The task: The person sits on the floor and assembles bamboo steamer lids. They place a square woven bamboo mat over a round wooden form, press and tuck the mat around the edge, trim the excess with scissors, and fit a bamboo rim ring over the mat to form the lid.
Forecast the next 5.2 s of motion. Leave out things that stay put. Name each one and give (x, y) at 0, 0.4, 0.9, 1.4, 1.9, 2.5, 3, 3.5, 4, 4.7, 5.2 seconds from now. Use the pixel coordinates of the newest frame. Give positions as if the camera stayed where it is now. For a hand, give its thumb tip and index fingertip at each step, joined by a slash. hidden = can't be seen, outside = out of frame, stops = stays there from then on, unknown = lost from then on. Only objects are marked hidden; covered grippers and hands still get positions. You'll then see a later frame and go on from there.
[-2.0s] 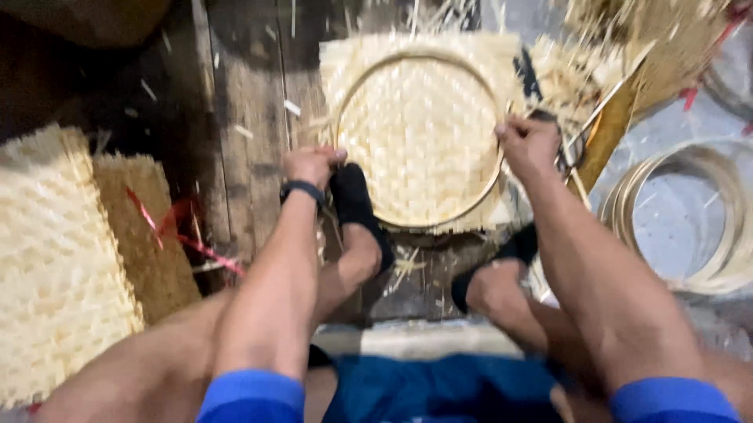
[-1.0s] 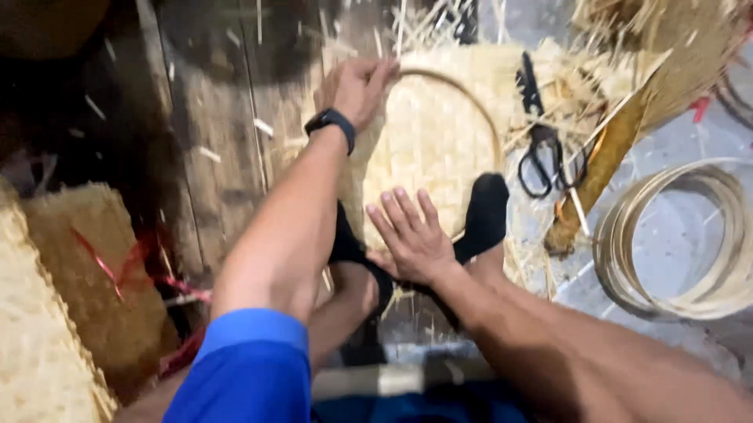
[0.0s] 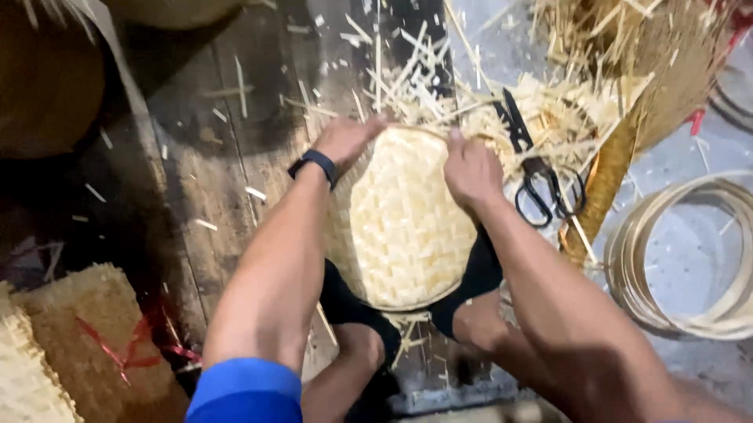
woven bamboo mat: (402, 216) (401, 225) (398, 248) (398, 248) (395, 226) (401, 236) (381, 239) (380, 245) (378, 245) stops
bamboo rim ring: (402, 219) (401, 227) (397, 251) (397, 251) (395, 229) (401, 236) (376, 240) stops
round wooden form: hidden hidden hidden hidden (392, 226) (397, 228) (376, 231) (378, 239) (375, 237) stops
black scissors: (532, 162) (532, 162) (532, 162) (532, 162) (532, 162) (532, 162) (517, 197) (469, 192) (473, 186) (462, 185) (461, 181)
left hand: (385, 116)/(375, 140) (357, 130)/(345, 142) (290, 137)/(303, 142) (250, 196)/(259, 211) (284, 212)/(304, 204) (325, 196)/(293, 189) (432, 226)/(383, 174) (433, 249)/(404, 188) (413, 267)/(410, 203) (435, 234)/(376, 199) (427, 267)/(390, 212)
right hand: (455, 131)/(462, 158) (455, 138)/(456, 165) (500, 155)/(503, 156) (632, 216)/(638, 205) (492, 193)/(466, 195) (522, 200)/(526, 192) (510, 240)/(519, 227) (493, 220)/(507, 204) (498, 203)/(511, 187) (482, 212)/(504, 187) (472, 204)/(495, 184)

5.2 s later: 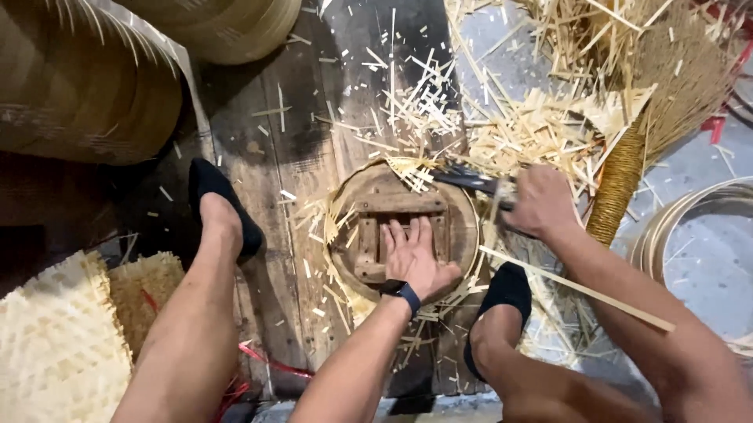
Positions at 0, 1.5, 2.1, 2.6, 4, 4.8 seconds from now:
woven bamboo mat: (402, 237) (397, 238) (399, 244) (399, 241) (400, 251) (402, 255)
bamboo rim ring: (402, 237) (399, 238) (399, 244) (399, 241) (400, 251) (402, 255)
round wooden form: (402, 237) (399, 238) (399, 244) (399, 241) (400, 251) (402, 255)
black scissors: (482, 184) (473, 182) (483, 191) (492, 187) (484, 187) (522, 169)
left hand: (454, 267)/(419, 215) (444, 247)/(403, 193) (426, 289)/(430, 221) (415, 288)/(433, 240) (405, 293)/(424, 252) (415, 301)/(432, 259)
right hand: (499, 209)/(522, 190) (502, 188)/(515, 194) (513, 209)/(531, 194) (526, 208)/(539, 193) (519, 195)/(527, 197) (542, 200)/(562, 196)

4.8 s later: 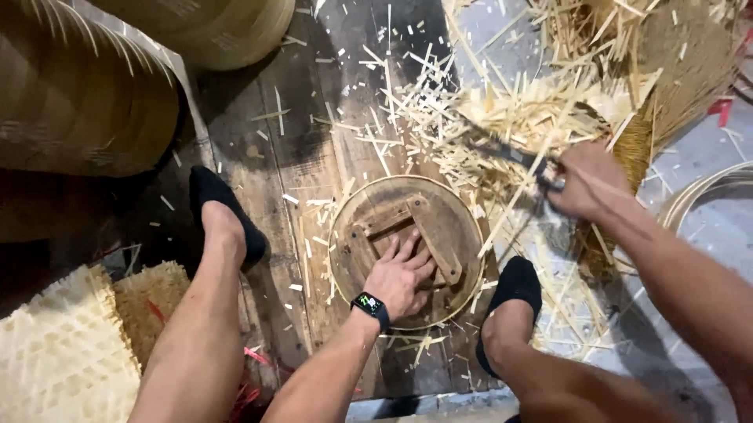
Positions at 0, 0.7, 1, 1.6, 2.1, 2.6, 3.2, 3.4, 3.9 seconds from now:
woven bamboo mat: (406, 253) (421, 248) (419, 255) (414, 255) (413, 252) (418, 220) (417, 215) (413, 211) (439, 183)
bamboo rim ring: (406, 253) (421, 248) (419, 255) (414, 255) (413, 252) (418, 220) (417, 215) (413, 211) (445, 188)
round wooden form: (406, 253) (419, 250) (418, 257) (409, 256) (412, 251) (419, 219) (416, 214) (411, 208) (468, 214)
black scissors: (524, 159) (558, 160) (554, 171) stops
left hand: (422, 298)/(436, 255) (410, 167)/(405, 164) (437, 176)/(424, 181) (371, 197)/(362, 198) (342, 248)/(339, 249) (381, 269)/(372, 275) (398, 287)/(388, 288) (387, 270)/(385, 270) (426, 254)/(385, 205)
right hand: (548, 189)/(568, 183) (559, 208)/(601, 184) (478, 241)/(489, 242) (486, 261)/(495, 256) (483, 258)/(489, 258) (496, 238)/(499, 234) (495, 238)/(498, 241) (508, 197)/(501, 200) (547, 179)/(489, 168)

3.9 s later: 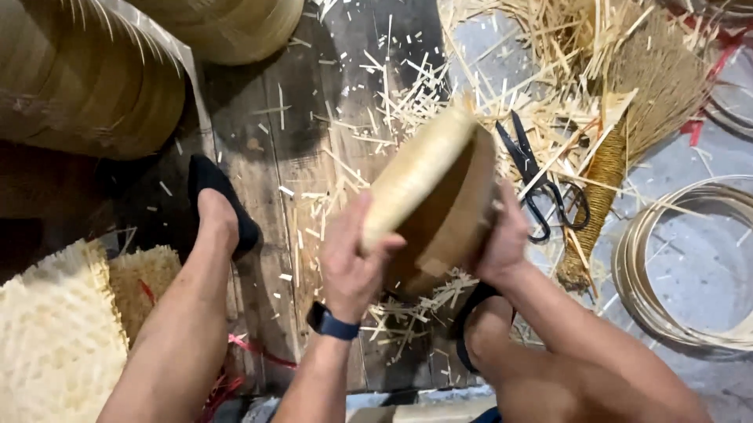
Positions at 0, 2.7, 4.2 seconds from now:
woven bamboo mat: (416, 176) outside outside
bamboo rim ring: (421, 181) outside outside
round wooden form: (445, 217) (388, 224) (388, 224)
left hand: (401, 240)/(366, 193) outside outside
right hand: (512, 182)/(464, 174) (500, 271)/(495, 278) unknown

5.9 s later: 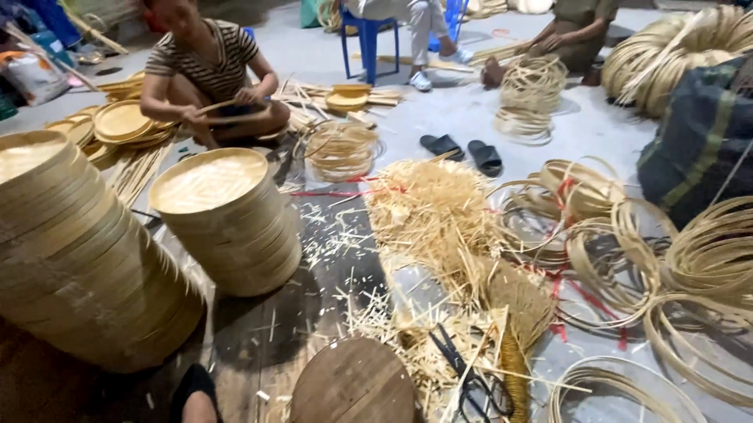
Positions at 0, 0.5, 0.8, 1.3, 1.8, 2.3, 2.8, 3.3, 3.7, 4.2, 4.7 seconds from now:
woven bamboo mat: outside outside outside (381, 400) (360, 386) (368, 367) (345, 390) (357, 394) (368, 394) stops
bamboo rim ring: hidden hidden hidden hidden hidden hidden hidden outside outside (490, 310) (413, 385)

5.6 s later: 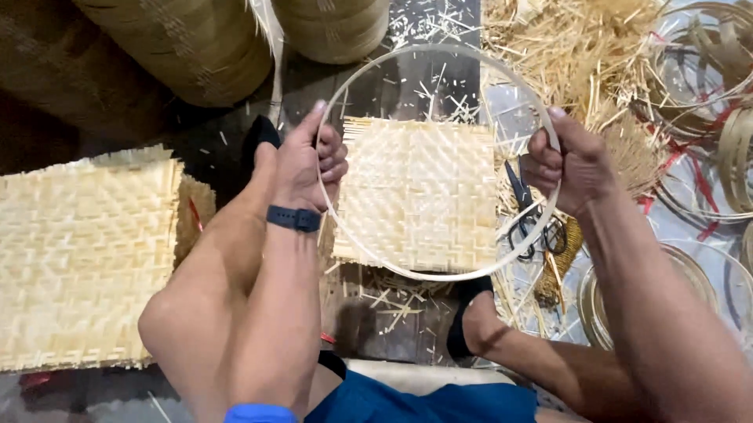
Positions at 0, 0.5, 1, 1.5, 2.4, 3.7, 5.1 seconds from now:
woven bamboo mat: (418, 196) (418, 196) (418, 196) (418, 196) (418, 196) (425, 183) (411, 199)
bamboo rim ring: (439, 162) (427, 151) (412, 188) (413, 189) (414, 193) (424, 192) (409, 206)
left hand: (319, 102)/(320, 135) (317, 123)/(332, 144) (342, 188)/(339, 185) (348, 193)/(342, 189) (351, 193)/(346, 192) (421, 120)/(413, 135) (412, 133)/(397, 149)
right hand: (554, 112)/(540, 150) (523, 126)/(508, 133) (477, 185)/(479, 167) (478, 179)/(484, 175) (480, 185)/(487, 184) (443, 130)/(439, 134) (461, 161)/(458, 182)

